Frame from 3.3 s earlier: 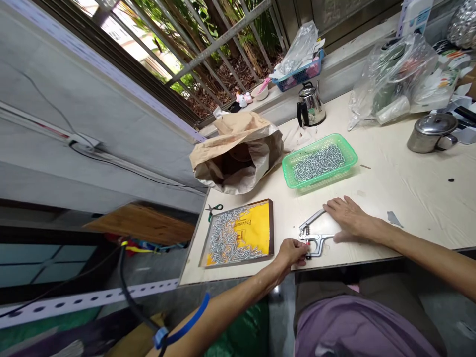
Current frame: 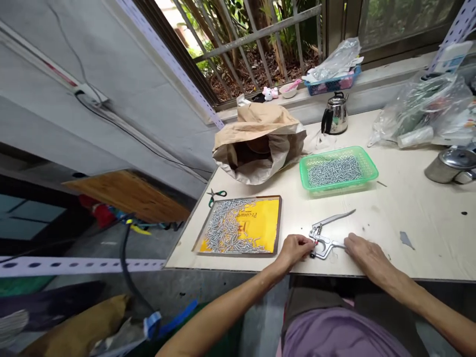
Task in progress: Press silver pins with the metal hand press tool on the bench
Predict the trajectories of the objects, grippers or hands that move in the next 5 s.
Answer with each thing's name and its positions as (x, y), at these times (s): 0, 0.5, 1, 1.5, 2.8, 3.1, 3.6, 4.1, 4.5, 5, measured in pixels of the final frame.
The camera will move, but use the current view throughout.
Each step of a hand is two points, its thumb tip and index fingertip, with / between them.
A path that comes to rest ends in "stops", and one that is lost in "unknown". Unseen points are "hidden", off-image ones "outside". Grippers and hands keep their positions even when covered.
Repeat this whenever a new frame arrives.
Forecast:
metal hand press pliers: (327, 242) (334, 241) (333, 246) (333, 246) (344, 228) (328, 229) (325, 243) (327, 241) (331, 237) (333, 240)
small silver pin: (315, 243) (315, 247) (315, 252) (316, 254) hidden hidden hidden hidden hidden hidden
small silver pin: hidden hidden hidden hidden hidden hidden hidden hidden (281, 232) (319, 240)
left hand: (319, 242)/(313, 249) (318, 249)/(311, 253) (322, 259)/(311, 259) (324, 258)/(311, 260) (342, 230)/(340, 230) (348, 241)/(353, 234) (358, 261)/(364, 257) (257, 234)/(258, 240) (277, 234)/(280, 236) (317, 240)/(316, 245)
right hand: (351, 246)/(349, 253) (354, 249)/(347, 254) (350, 252)/(344, 252) (346, 253)/(332, 216) (345, 226)/(346, 229) (352, 239)/(349, 218) (327, 224)/(323, 228) (321, 197)/(316, 200) (344, 240)/(343, 240) (349, 243)/(347, 249)

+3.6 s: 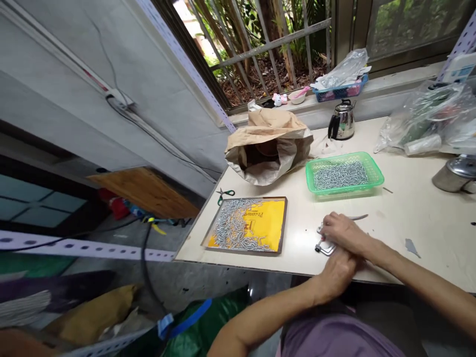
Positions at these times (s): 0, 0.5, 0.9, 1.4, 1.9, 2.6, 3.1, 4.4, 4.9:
metal hand press pliers: (329, 245) (331, 243) (335, 240) (338, 243) (337, 244) (337, 243) (352, 245) (344, 237) (337, 236)
small silver pin: hidden hidden (286, 233) (323, 243) (322, 247) (322, 246) hidden hidden hidden
left hand: (362, 265)/(369, 262) (263, 234)/(264, 239) (283, 235)/(286, 236) (321, 243)/(320, 247) (325, 248)/(317, 252) (327, 248)/(317, 253) (352, 253)/(354, 233) (367, 272)/(373, 257) (353, 251)/(353, 244)
right hand: (331, 227)/(327, 231) (326, 200)/(322, 203) (348, 243)/(347, 244) (354, 247)/(351, 253) (352, 256)/(345, 234) (354, 254)/(351, 229) (359, 258)/(352, 232) unknown

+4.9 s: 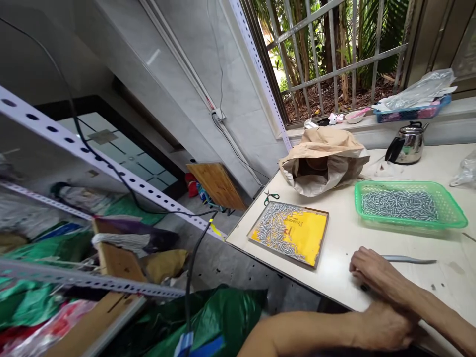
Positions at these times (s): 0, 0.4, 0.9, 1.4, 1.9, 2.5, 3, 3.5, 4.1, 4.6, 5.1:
metal hand press pliers: (387, 273) (386, 282) (387, 283) (387, 283) (389, 285) (386, 286) (399, 286) (410, 286) (382, 276) (388, 271) (382, 276)
left hand: (406, 300)/(407, 291) (331, 250)/(333, 249) (293, 237)/(292, 241) (368, 276)/(364, 280) (374, 288)/(363, 286) (377, 290)/(363, 289) (397, 302)/(400, 272) (405, 289)/(399, 284) (435, 333)/(435, 309) (393, 335)/(390, 327) (293, 241)/(291, 246)
right hand: (353, 263)/(351, 273) (397, 204)/(388, 198) (403, 291)/(396, 286) (412, 295)/(414, 307) (413, 300)/(412, 307) (410, 300)/(401, 261) (409, 298)/(411, 281) (423, 291)/(421, 295) (427, 264)/(425, 266) (359, 263)/(360, 271) (402, 231)/(395, 226)

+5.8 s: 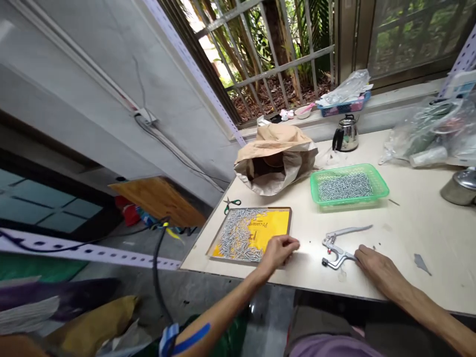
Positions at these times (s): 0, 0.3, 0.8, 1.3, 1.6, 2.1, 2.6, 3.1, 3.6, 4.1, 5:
metal hand press pliers: (343, 253) (346, 258) (350, 260) (346, 261) (345, 258) (361, 261) (344, 256) (340, 250) (337, 249) (334, 249) (337, 253)
small silver pin: (299, 243) (331, 261) (334, 268) (332, 268) hidden hidden hidden hidden hidden hidden hidden
left hand: (298, 243)/(297, 246) (335, 258)/(329, 265) (338, 268)/(327, 274) (340, 268)/(328, 275) (338, 263)/(335, 259) (357, 264)/(357, 258) (335, 257)/(337, 256) (280, 251)/(282, 253) (263, 249)/(260, 250) (260, 238)/(262, 238) (281, 240)/(285, 244)
right hand: (362, 260)/(360, 268) (372, 269)/(358, 266) (367, 266)/(362, 269) (360, 266)/(347, 231) (359, 261)/(345, 238) (368, 265)/(364, 260) (359, 256)/(350, 238) (326, 251)/(325, 258) (323, 248)/(323, 256) (320, 250)/(319, 257) (355, 262)/(351, 266)

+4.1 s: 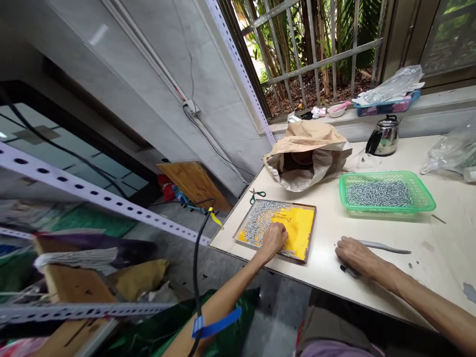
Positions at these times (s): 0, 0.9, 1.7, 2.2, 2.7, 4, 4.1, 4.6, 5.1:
metal hand press pliers: (362, 258) (363, 263) (365, 272) (366, 274) (364, 279) (366, 277) (373, 276) (382, 274) (356, 267)
small silver pin: hidden hidden (349, 274) (349, 278) (351, 286) hidden hidden hidden hidden
left hand: (282, 232)/(284, 232) (303, 238)/(305, 243) (354, 274)/(347, 277) (358, 282)/(344, 283) (357, 290)/(345, 292) (363, 281)/(359, 268) (372, 287)/(375, 263) (381, 279)/(380, 274) (380, 290)/(392, 281)
right hand: (345, 256)/(343, 263) (384, 276)/(378, 279) (391, 281)/(382, 286) (393, 285)/(381, 287) (386, 285)/(380, 291) (379, 284)/(380, 266) (381, 285)/(380, 265) (387, 278)/(385, 276) (390, 265)/(386, 256)

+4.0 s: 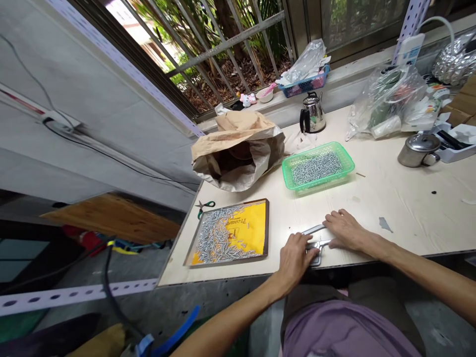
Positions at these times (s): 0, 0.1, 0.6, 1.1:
metal hand press pliers: (318, 243) (324, 240) (330, 236) (310, 238)
left hand: (315, 248)/(312, 238) (324, 249)/(322, 229) (330, 239)/(329, 236) (329, 249)/(337, 238)
right hand: (329, 244)/(328, 229) (331, 245)/(327, 228) (334, 236)/(333, 235) (333, 226)/(330, 219)

